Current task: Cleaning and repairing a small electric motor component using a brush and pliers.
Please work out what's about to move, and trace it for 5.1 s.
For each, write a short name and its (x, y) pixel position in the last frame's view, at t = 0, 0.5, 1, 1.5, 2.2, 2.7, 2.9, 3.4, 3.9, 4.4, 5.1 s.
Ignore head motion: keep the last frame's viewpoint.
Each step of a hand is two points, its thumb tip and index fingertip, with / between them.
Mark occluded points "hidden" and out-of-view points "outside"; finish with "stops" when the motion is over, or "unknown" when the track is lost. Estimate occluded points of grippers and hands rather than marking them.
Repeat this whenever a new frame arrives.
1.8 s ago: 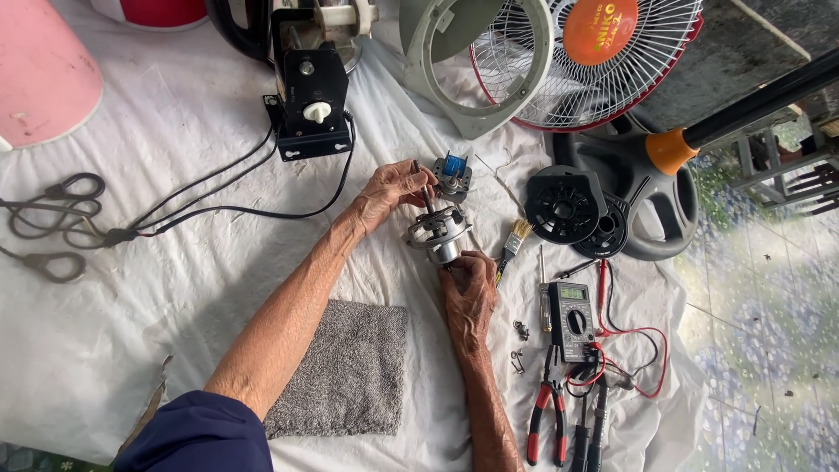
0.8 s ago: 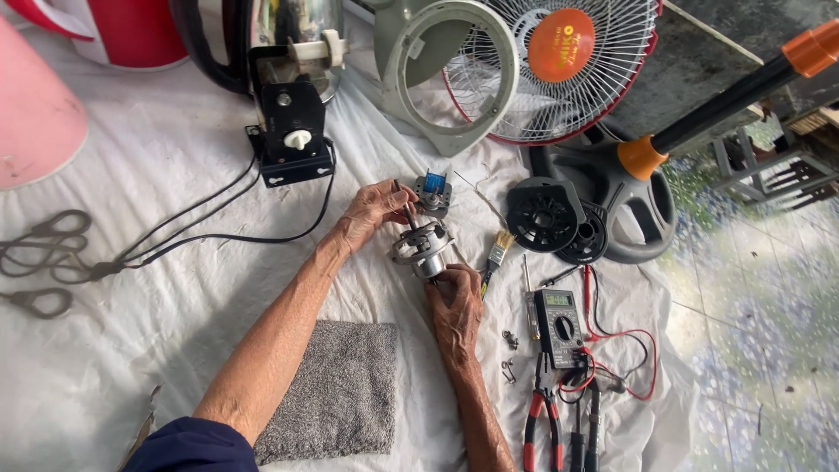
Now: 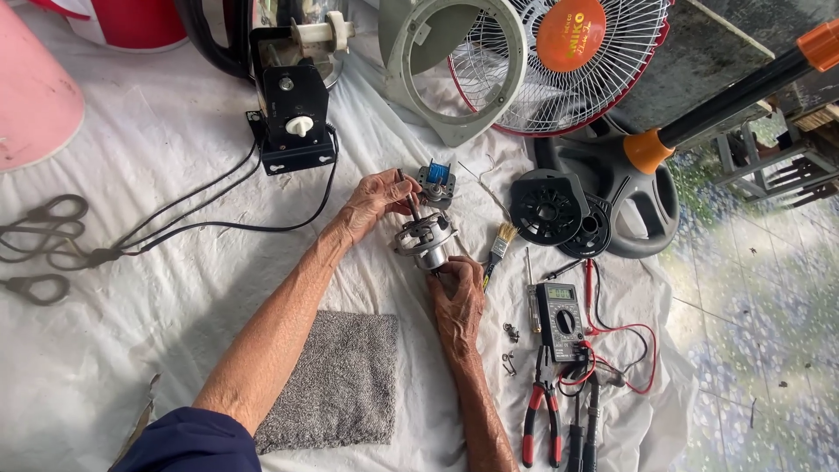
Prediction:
left hand: (410, 183)/(415, 186) (410, 182)/(415, 185) (411, 181)/(416, 184) (414, 184)/(414, 189) (415, 184)/(414, 191) (415, 184)/(414, 190) (416, 187)/(416, 192) (418, 190)/(418, 195) (419, 190)/(419, 194) (420, 235)/(426, 211) (423, 250)/(436, 212)

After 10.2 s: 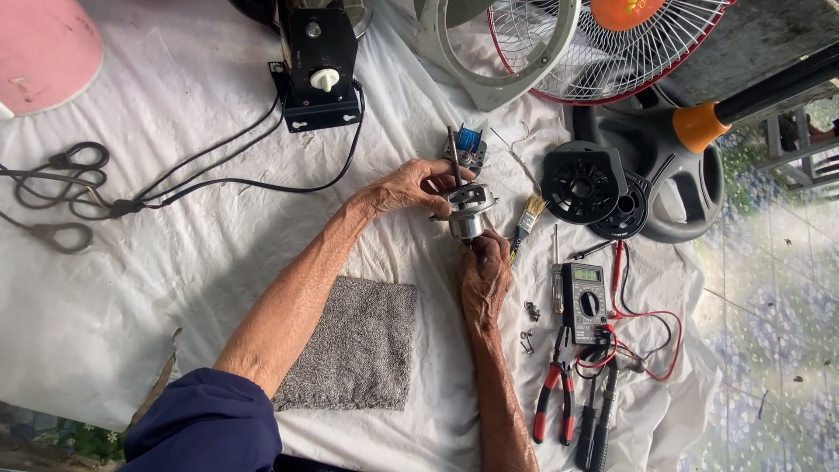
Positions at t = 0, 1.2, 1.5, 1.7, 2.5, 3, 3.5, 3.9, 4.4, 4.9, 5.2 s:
left hand: (457, 216)/(472, 177) (452, 233)/(475, 183) (457, 228)/(475, 184) (460, 218)/(472, 182) stops
right hand: (459, 247)/(467, 247) (455, 247)/(449, 252) stops

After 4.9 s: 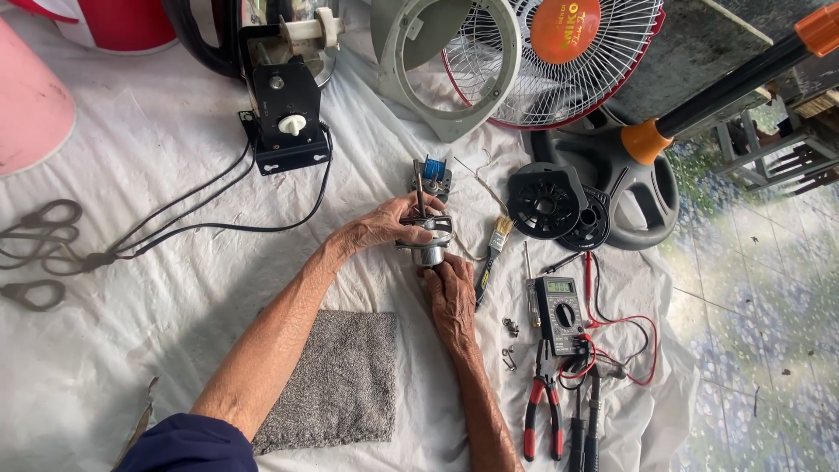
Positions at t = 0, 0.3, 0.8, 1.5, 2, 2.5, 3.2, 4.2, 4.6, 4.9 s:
left hand: (434, 241)/(442, 207) (434, 239)/(442, 207) (434, 240)/(442, 208) (436, 239)/(444, 207) (433, 241)/(441, 207) (432, 240)/(442, 207) (436, 237)/(443, 206) (440, 225)/(439, 182) (432, 244)/(447, 194) (425, 251)/(450, 199)

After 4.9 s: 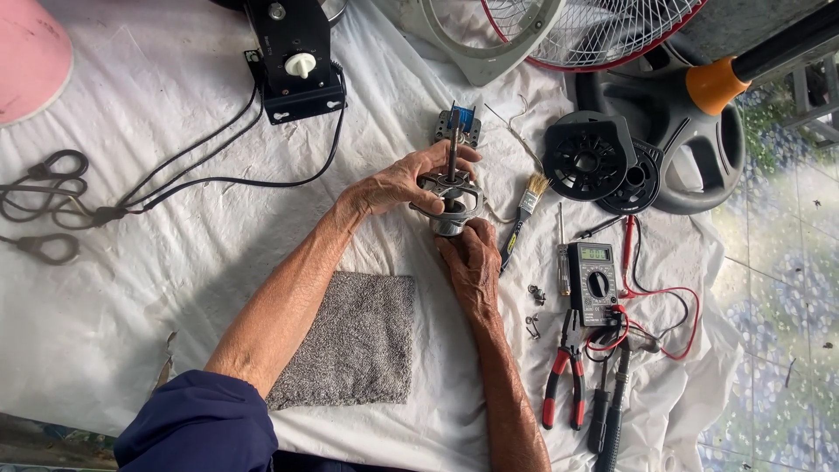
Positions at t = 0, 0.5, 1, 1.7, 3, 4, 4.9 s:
silver motor rotor with shaft and end bracket: (450, 199) (447, 196) (433, 201) stops
left hand: (445, 213)/(475, 155) (454, 198)/(471, 150) (432, 143)/(448, 126) (413, 118)/(421, 118) (428, 133)/(429, 135) (431, 134)/(426, 141) (429, 134)/(424, 142)

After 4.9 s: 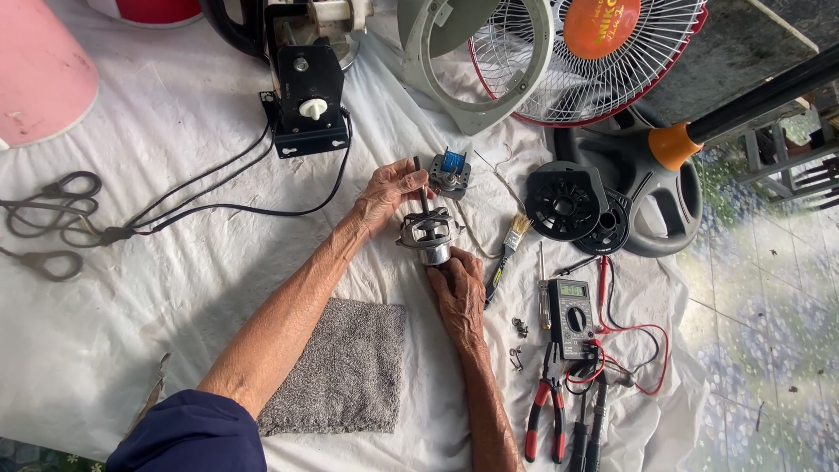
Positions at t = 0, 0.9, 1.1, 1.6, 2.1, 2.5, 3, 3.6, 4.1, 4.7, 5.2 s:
left hand: (425, 172)/(420, 179) (425, 173)/(418, 179) (424, 174)/(421, 179) (424, 174)/(432, 181) (422, 173)/(439, 181) (421, 172)/(441, 178) (421, 169)/(441, 175) (424, 172)/(439, 180) (426, 174)/(436, 183) (427, 177)/(429, 183) (427, 178)/(428, 184)

